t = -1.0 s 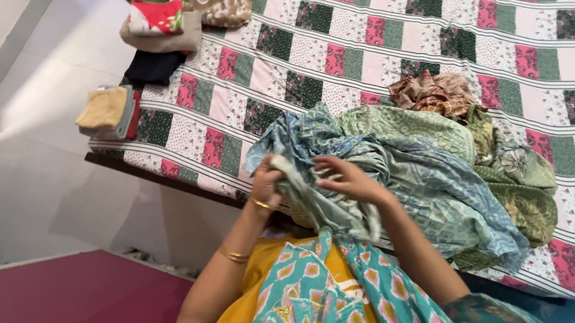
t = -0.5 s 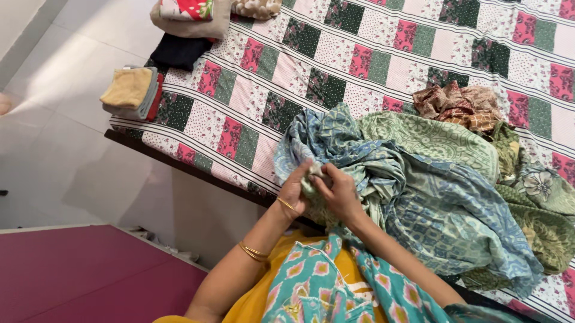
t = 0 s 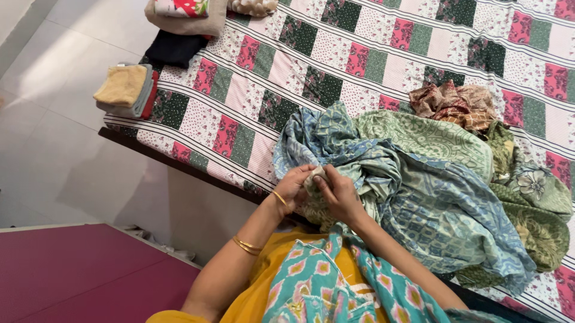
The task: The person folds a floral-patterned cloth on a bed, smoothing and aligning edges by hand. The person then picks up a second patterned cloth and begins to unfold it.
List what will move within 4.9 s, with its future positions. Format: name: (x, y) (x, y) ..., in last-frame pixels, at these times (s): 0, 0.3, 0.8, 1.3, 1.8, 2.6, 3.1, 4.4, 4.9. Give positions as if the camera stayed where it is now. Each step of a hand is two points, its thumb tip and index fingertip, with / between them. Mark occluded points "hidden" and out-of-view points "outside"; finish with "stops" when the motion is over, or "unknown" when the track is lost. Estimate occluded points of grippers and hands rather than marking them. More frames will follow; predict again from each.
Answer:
blue and green patterned cloth: (400, 187) (403, 187) (407, 191) (408, 191) (409, 189) (412, 175) (396, 175) (335, 142) (321, 160)
left hand: (314, 169)/(320, 170) (281, 131)/(279, 130) (315, 150)/(312, 148) (323, 165)/(321, 160) (310, 166)/(308, 162) (238, 162)/(228, 160) (262, 220)/(253, 217) (1, 48)/outside (216, 163)/(223, 132)
right hand: (318, 179)/(326, 181) (317, 191)/(309, 185) (331, 167)/(328, 161) (333, 165)/(336, 163) (317, 175)/(320, 167) (328, 176)/(324, 169) (313, 151)/(302, 142) (279, 128)/(282, 128) (246, 170)/(249, 160)

